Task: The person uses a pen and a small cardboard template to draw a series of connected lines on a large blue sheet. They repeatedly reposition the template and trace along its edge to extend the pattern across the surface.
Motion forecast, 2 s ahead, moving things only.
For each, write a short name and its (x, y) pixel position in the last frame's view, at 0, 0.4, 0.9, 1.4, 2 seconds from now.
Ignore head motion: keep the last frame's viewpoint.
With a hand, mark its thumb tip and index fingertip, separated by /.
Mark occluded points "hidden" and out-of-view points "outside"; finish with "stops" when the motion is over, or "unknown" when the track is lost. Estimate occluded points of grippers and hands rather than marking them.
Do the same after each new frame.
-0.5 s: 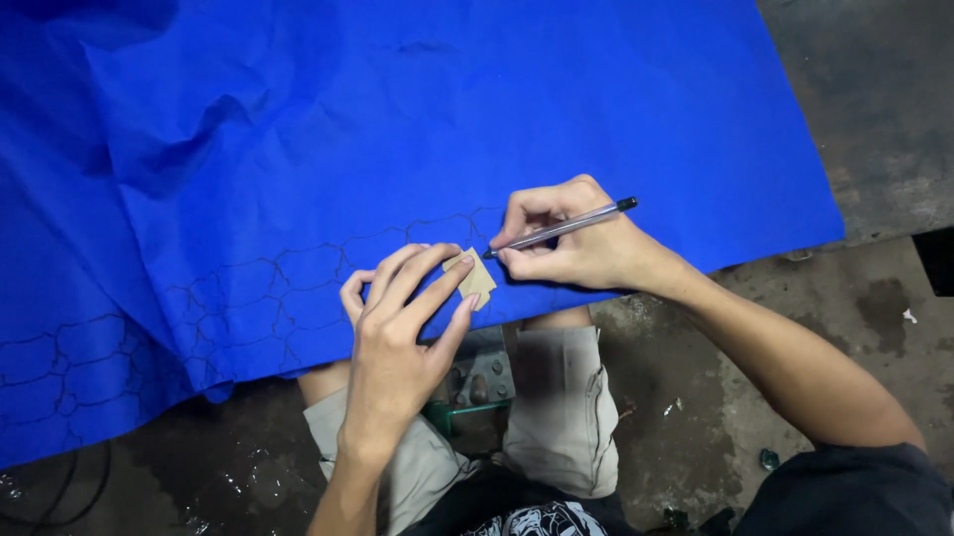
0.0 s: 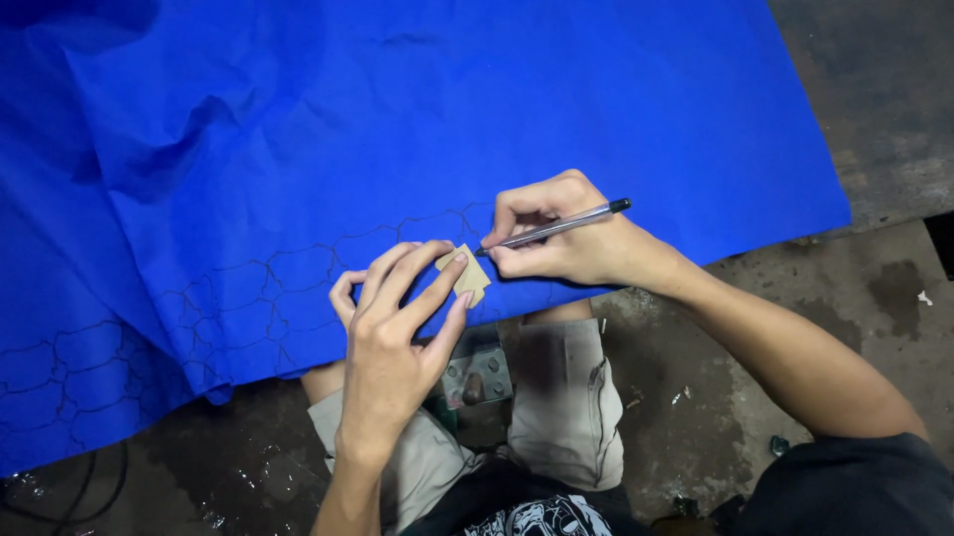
right hand: (495, 254)/(496, 255) (500, 264)/(501, 265) (496, 258)/(506, 259) (496, 258)/(510, 259) (495, 268)/(515, 272)

